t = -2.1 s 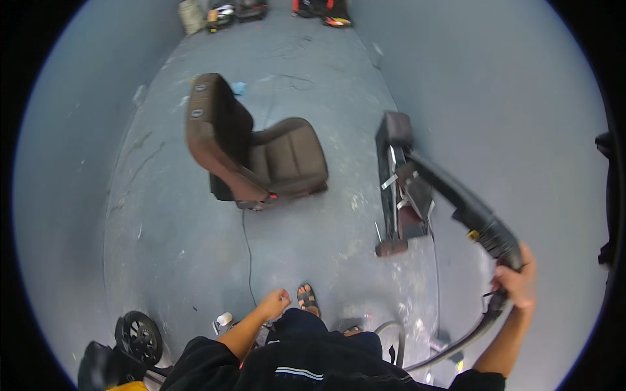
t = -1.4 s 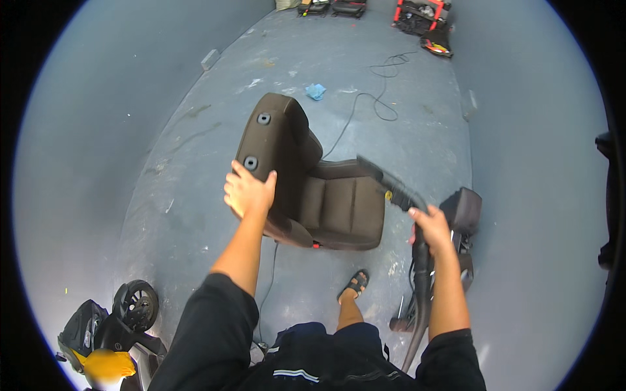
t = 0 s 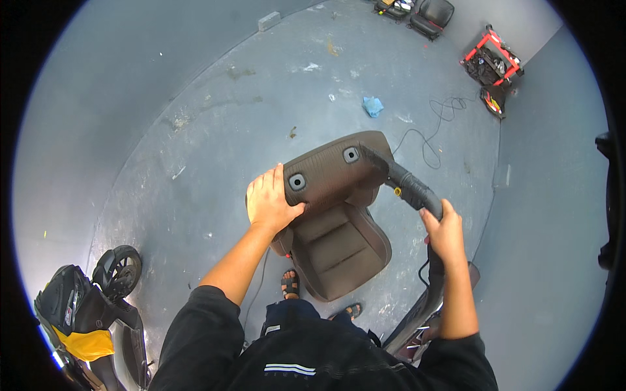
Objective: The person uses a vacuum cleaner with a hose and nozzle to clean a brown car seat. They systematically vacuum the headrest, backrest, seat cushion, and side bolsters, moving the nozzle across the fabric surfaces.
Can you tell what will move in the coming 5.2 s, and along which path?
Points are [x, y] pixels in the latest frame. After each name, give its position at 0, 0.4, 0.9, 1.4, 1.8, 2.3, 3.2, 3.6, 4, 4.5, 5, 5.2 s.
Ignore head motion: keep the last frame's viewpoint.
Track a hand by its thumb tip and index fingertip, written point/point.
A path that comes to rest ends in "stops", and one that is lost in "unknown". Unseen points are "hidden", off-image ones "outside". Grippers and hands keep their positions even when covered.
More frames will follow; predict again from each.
black vacuum hose with crevice nozzle: [415, 192] [405, 192] [321, 225] [375, 223] [321, 243] [385, 232] [336, 239] [334, 227] [330, 231] [336, 235] [302, 256] [291, 268]
brown fabric car seat: [328, 210] [332, 208] [327, 211] [337, 225] [354, 224] [351, 219] [341, 221] [346, 228] [349, 234] [351, 230] [344, 232] [345, 232]
left hand: [299, 204]/[277, 164] [297, 203]/[277, 163] [287, 186]/[271, 159] [280, 174]/[266, 155] [282, 177]/[261, 152] [317, 165]/[292, 136] [325, 163]/[298, 142] [326, 166]/[296, 144] [325, 166]/[296, 140] [326, 169]/[297, 143] stops
right hand: [421, 209]/[431, 212] [399, 217]/[416, 217] [320, 259]/[340, 254] [375, 244]/[387, 250] [315, 287]/[330, 268] [358, 267]/[362, 266] [317, 252]/[320, 255] [306, 235]/[309, 239] [315, 248]/[321, 250] [315, 255]/[317, 257] [290, 271]/[291, 273] [272, 293]/[274, 295]

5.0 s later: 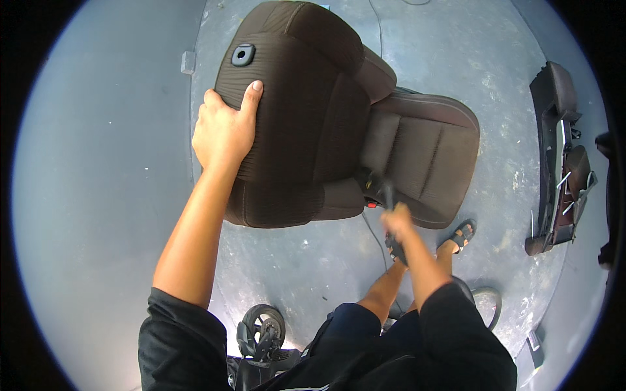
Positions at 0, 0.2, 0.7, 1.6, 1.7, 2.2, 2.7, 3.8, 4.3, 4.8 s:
black vacuum hose with crevice nozzle: [383, 190] [374, 217] [392, 218] [407, 197] [380, 193] [347, 245] [357, 252] [357, 184] [411, 168] [429, 185]
brown fabric car seat: [337, 127] [339, 126] [338, 132] [347, 125] [348, 124] [333, 137] [346, 141] stops
left hand: [258, 83]/[215, 105] [261, 87]/[218, 106] [261, 88]/[219, 107] [256, 88]/[207, 101] [256, 85]/[208, 99] [264, 83]/[222, 101] [268, 86]/[219, 96] [265, 88]/[212, 94] stops
right hand: [384, 217]/[388, 216] [372, 264]/[378, 263] [407, 254]/[410, 244] [415, 231]/[418, 227] [386, 252]/[392, 249] [336, 322]/[343, 320] [346, 299]/[352, 295] [337, 232]/[342, 230] [388, 203]/[391, 205] [410, 207]/[411, 210]

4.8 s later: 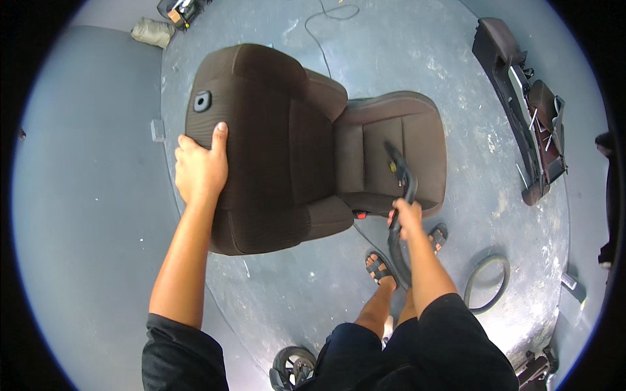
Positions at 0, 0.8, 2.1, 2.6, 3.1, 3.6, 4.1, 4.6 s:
black vacuum hose with crevice nozzle: [404, 174] [370, 96] [363, 115] [369, 196] [362, 181] [400, 172] [409, 185] [399, 187]
brown fabric car seat: [311, 152] [310, 154] hidden [315, 169] [319, 173] [317, 176] [319, 180] [319, 182]
right hand: [394, 200]/[396, 204] [380, 133]/[383, 136] [386, 128]/[387, 124] [399, 195]/[396, 186] [387, 193]/[386, 183] [427, 184]/[430, 179] [429, 201]/[430, 192] [422, 200]/[421, 191]

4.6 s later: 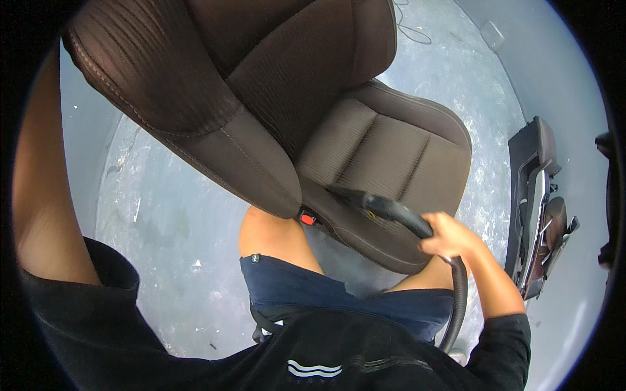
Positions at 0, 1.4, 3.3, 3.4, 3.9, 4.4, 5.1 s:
black vacuum hose with crevice nozzle: [391, 210] [401, 226] [475, 293] [481, 300] [384, 203] [351, 226] [408, 135]
brown fabric car seat: [289, 122] [300, 115] stops
left hand: [275, 10]/outside [318, 223]/[323, 188] [371, 247]/[380, 234] [371, 246]/[380, 233] [347, 248]/[359, 218] [342, 241]/[352, 215] [346, 243]/[356, 214]
right hand: [417, 245]/[418, 233] [413, 270]/[408, 232] [486, 340]/[489, 312] [481, 344]/[487, 309] [391, 241]/[396, 224] [369, 257]/[381, 232] [404, 160]/[410, 153]

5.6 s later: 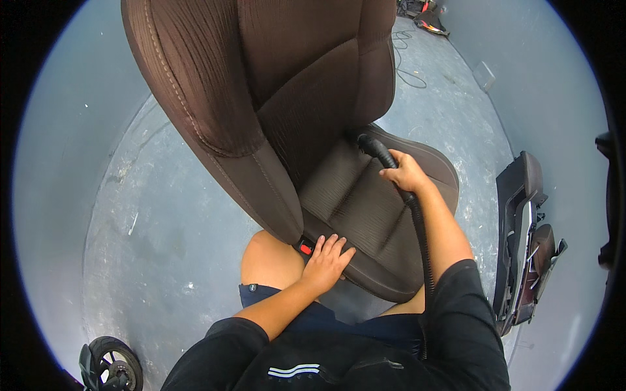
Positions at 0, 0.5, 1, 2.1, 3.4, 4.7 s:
black vacuum hose with crevice nozzle: [376, 150] [377, 159] [339, 234] [408, 181] [408, 171] [453, 197]
left hand: [341, 271]/[352, 248] [341, 265]/[353, 249] [336, 268]/[346, 248] [338, 273]/[351, 246] [373, 284]/[373, 243] [372, 279]/[366, 231]
right hand: [383, 175]/[384, 159] [391, 188]/[391, 165] [363, 252]/[359, 228] [403, 207]/[406, 195] [420, 202]/[414, 183] [451, 228]/[453, 211]

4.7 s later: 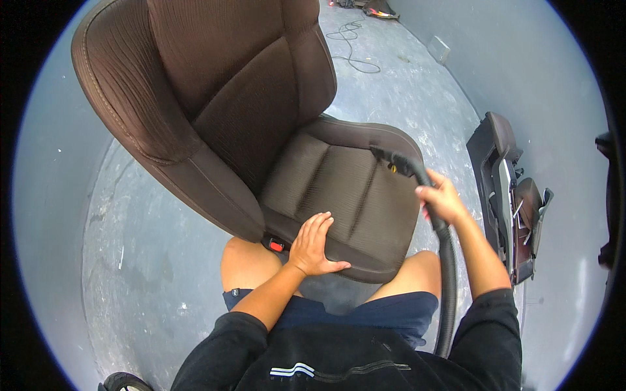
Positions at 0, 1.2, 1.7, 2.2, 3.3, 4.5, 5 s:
black vacuum hose with crevice nozzle: [413, 168] [446, 199] [438, 182] [356, 193] [393, 216] [432, 287] [447, 298]
left hand: [347, 265]/[330, 218] [346, 264]/[338, 229] [346, 264]/[337, 232] stops
right hand: [416, 199]/[416, 182] [447, 232]/[449, 214] [437, 206]/[439, 191] [370, 223]/[378, 195] [401, 251]/[408, 228] [439, 329]/[441, 299] [453, 335]/[454, 306]

